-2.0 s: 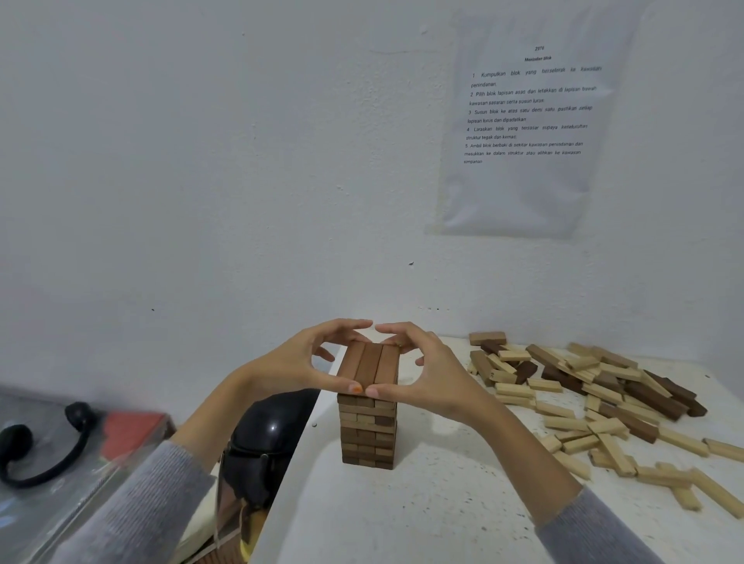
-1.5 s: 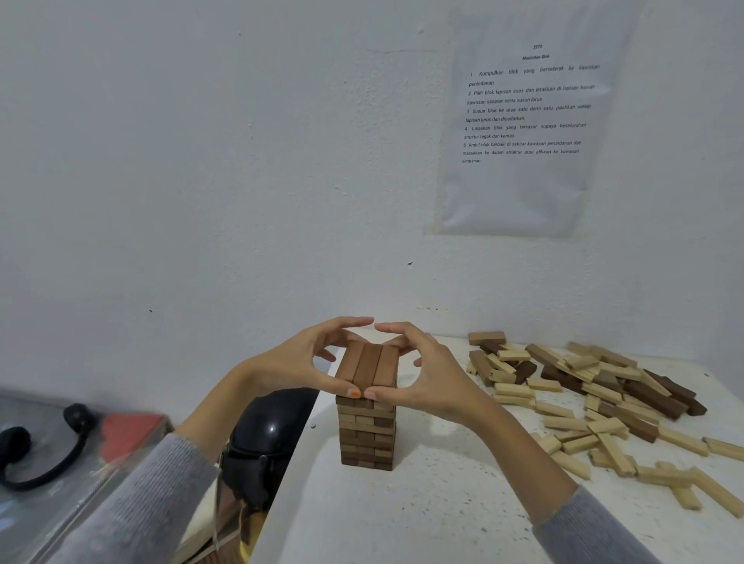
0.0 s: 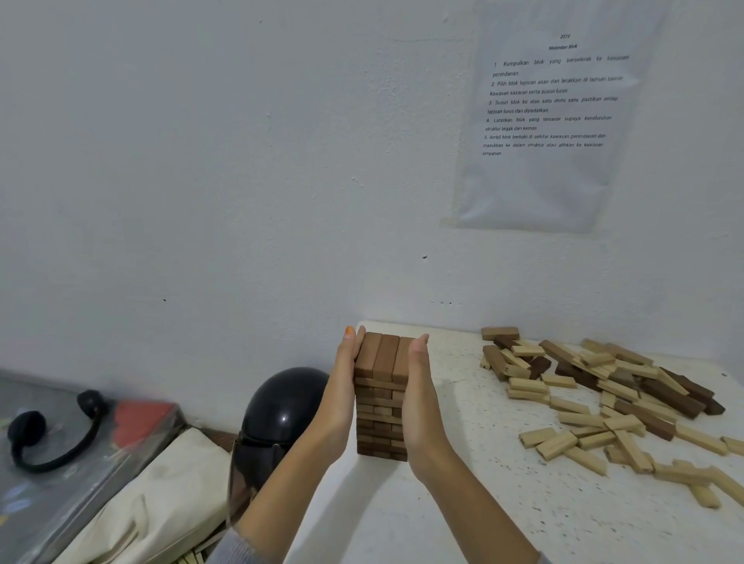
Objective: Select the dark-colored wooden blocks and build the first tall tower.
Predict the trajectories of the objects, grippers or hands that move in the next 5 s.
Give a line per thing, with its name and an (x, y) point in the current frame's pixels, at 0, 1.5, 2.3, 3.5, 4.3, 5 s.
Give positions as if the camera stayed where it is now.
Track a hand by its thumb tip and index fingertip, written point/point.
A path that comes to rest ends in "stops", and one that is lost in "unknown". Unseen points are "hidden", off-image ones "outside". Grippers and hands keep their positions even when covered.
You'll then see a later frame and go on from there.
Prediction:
medium-brown wooden block: (496, 362) hidden (487, 347) (523, 344) (506, 385) (489, 489)
medium-brown wooden block: (557, 352) hidden hidden (547, 348) (530, 360) (518, 497)
dark brown wooden block: (538, 366) (538, 366) (538, 365) (563, 337) (555, 352) (539, 472)
left hand: (360, 331)/(388, 340) (503, 347)/(508, 344) (501, 353)/(483, 332) (527, 327)/(527, 318) (500, 363)/(504, 353) (478, 476)/(484, 448)
right hand: (408, 339)/(398, 337) (550, 367)/(534, 354) (529, 377)/(519, 346) (546, 347)/(557, 353) (518, 348)/(525, 330) (501, 464)/(511, 454)

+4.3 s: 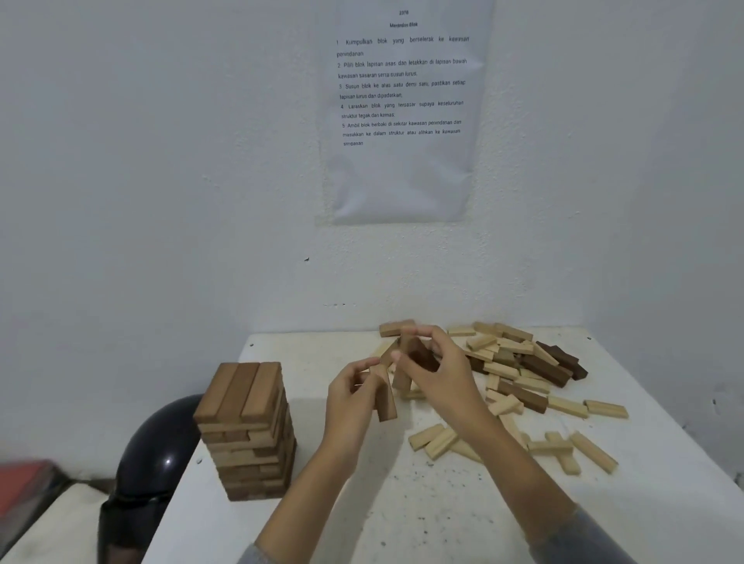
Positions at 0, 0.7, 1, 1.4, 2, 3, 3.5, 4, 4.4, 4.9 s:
medium-brown wooden block: (384, 393) (370, 507) (374, 520) (374, 519) (376, 526) (394, 529) (395, 527) (394, 536) stops
medium-brown wooden block: (405, 363) (402, 510) (398, 524) (397, 523) (396, 524) (392, 503) (393, 503) (391, 511) stops
dark brown wooden block: (422, 355) (415, 476) (410, 485) (429, 512) (415, 519) (390, 484) (390, 483) (389, 491) stops
left hand: (380, 368)/(384, 357) (361, 497)/(368, 463) (365, 500)/(369, 473) (359, 513)/(365, 474) (366, 517)/(367, 465) (391, 561)/(354, 463) (386, 559)/(353, 464) outside/(379, 505) (375, 544)/(378, 511) (381, 550)/(365, 510)
right hand: (393, 352)/(400, 332) (383, 478)/(396, 463) (384, 486)/(392, 464) (431, 489)/(423, 472) (375, 560)/(421, 463) (416, 523)/(430, 480) (414, 533)/(426, 474) (409, 531)/(398, 495) (410, 539)/(404, 505) (410, 542)/(404, 498)

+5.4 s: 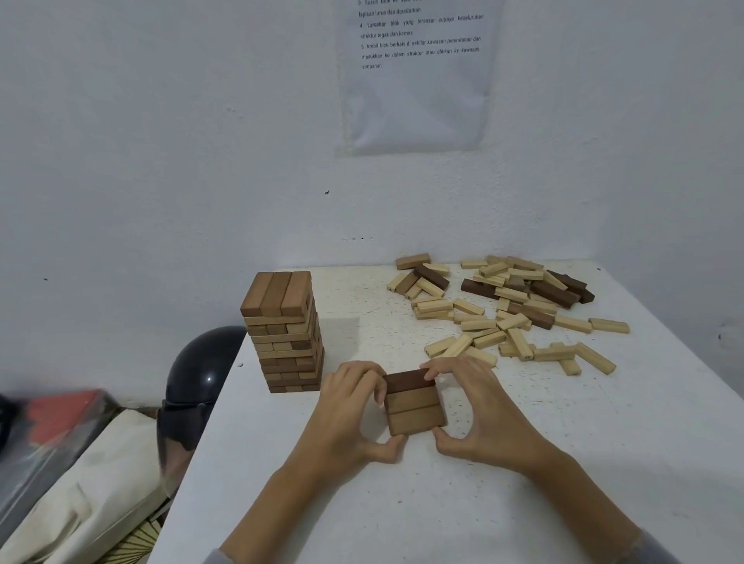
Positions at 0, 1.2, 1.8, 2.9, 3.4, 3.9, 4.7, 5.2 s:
medium-brown wooden block: (416, 420) (273, 291) (275, 296) stops
medium-brown wooden block: (413, 400) (272, 274) (276, 281) stops
dark brown wooden block: (409, 380) (272, 261) (280, 268) stops
left hand: (406, 439)/(382, 402) (251, 302)/(220, 271) (252, 302)/(235, 273) (234, 263)/(279, 265) (231, 265)/(272, 261) (235, 266)/(275, 267) (277, 244)/(298, 217) (457, 301)/(473, 302)
right hand: (429, 426)/(423, 375) (286, 303)/(299, 249) (283, 304)/(301, 255) (293, 264)/(293, 266) (294, 267)/(292, 269) (291, 264)/(293, 266) (376, 262)/(375, 233) (506, 306)/(493, 296)

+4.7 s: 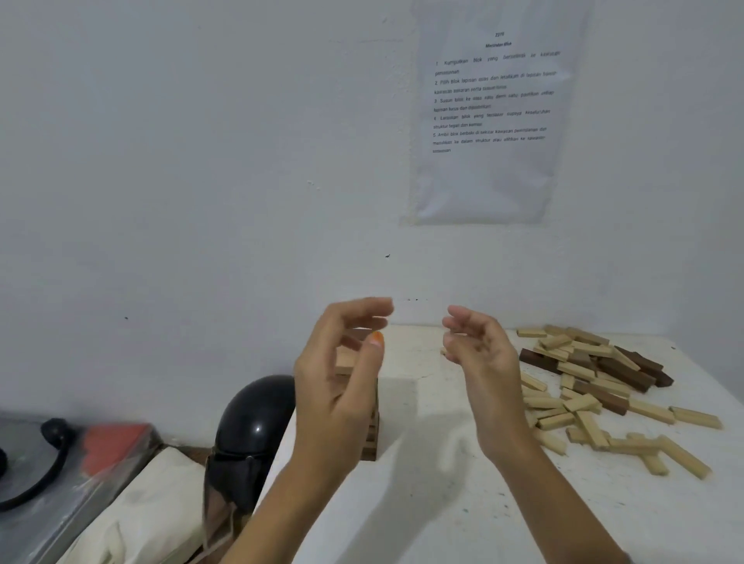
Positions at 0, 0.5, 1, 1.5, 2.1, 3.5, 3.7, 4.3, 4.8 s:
dark brown wooden block: (539, 361) (539, 361) (539, 361) (539, 361) (537, 366) (542, 332) (540, 332) (528, 328) (499, 419)
reddish-brown wooden block: (601, 397) (601, 397) (601, 397) (596, 393) (614, 377) (618, 332) (615, 333) (621, 316) (561, 402)
light brown wooden block: (588, 337) (588, 337) (588, 337) (588, 337) (588, 337) (588, 334) (585, 332) (573, 312) (530, 418)
left hand: (374, 332)/(391, 304) (529, 384)/(546, 387) (542, 368)/(551, 340) (546, 368)/(548, 330) (539, 370)/(544, 335) (548, 319)/(554, 323) (547, 319)/(553, 322) (533, 311)/(539, 297) (497, 410)/(506, 385)
right hand: (445, 338)/(446, 311) (577, 389)/(563, 378) (624, 400)/(609, 383) (592, 398)/(577, 374) (603, 383)/(597, 359) (588, 338)/(596, 338) (587, 337)/(600, 340) (582, 307)/(586, 297) (525, 383)/(520, 381)

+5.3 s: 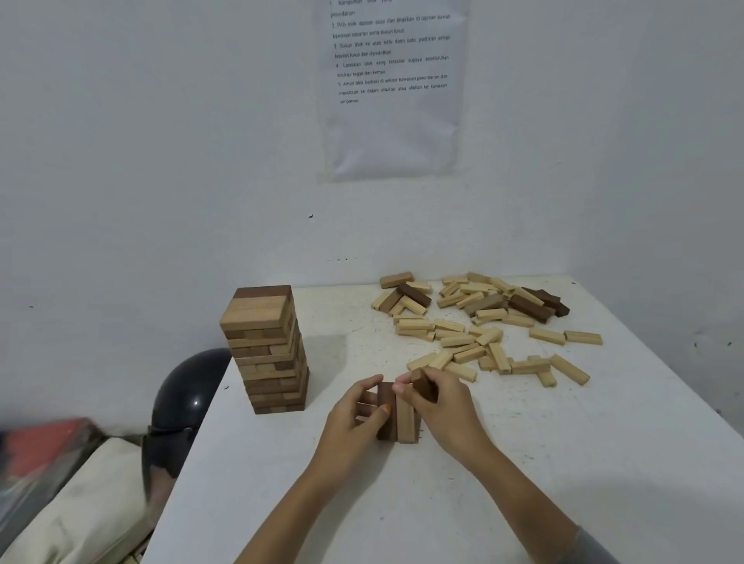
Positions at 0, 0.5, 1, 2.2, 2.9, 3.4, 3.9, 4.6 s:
dark brown wooden block: (387, 412) (380, 420) (382, 420) (383, 423) (383, 423) (384, 403) (299, 302) (227, 295)
reddish-brown wooden block: (424, 385) (425, 389) (422, 422) (417, 421) (418, 421) (425, 400) (349, 299) (267, 292)
light brown wooden block: (406, 415) (402, 422) (402, 422) (400, 424) (399, 424) (405, 402) (323, 300) (245, 292)
left hand: (383, 405)/(387, 375) (380, 413)/(377, 379) (398, 451)/(386, 374) (398, 454)/(390, 383) (400, 453)/(389, 383) (400, 438)/(390, 356) (322, 344)/(311, 246) (237, 318)/(240, 253)
right hand: (394, 382)/(397, 381) (414, 380)/(399, 371) (410, 395)/(411, 382) (406, 453)/(402, 385) (403, 456)/(402, 383) (414, 438)/(407, 360) (330, 338)/(332, 257) (242, 321)/(253, 251)

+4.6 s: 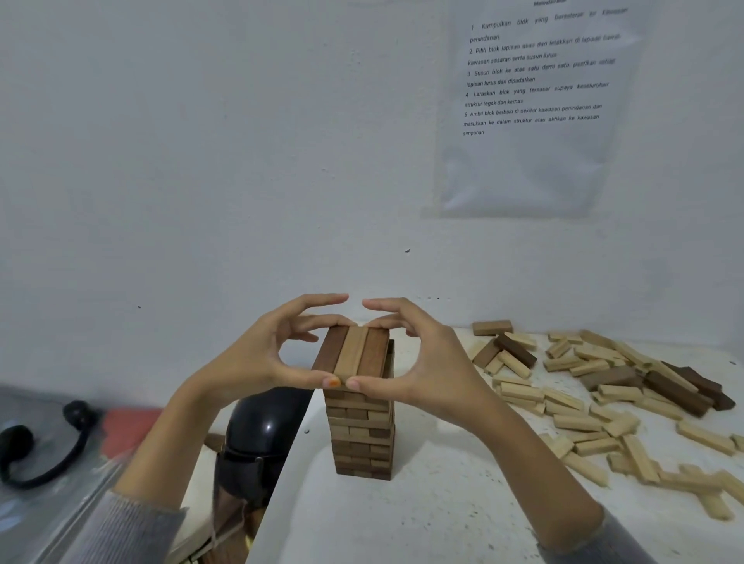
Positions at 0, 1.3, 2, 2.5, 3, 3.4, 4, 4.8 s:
left hand: (340, 381)/(346, 301) (304, 317)/(314, 289) (316, 332)/(344, 320) (313, 333)/(342, 320) (351, 414)/(384, 380) (540, 435)/(559, 433) (551, 372)/(564, 366) (539, 355)/(542, 338)
right hand: (347, 387)/(362, 304) (412, 335)/(410, 302) (382, 340)/(372, 327) (384, 337)/(371, 328) (456, 381)/(450, 359) (569, 421)/(562, 414) (627, 392)/(613, 383) (611, 390)/(609, 361)

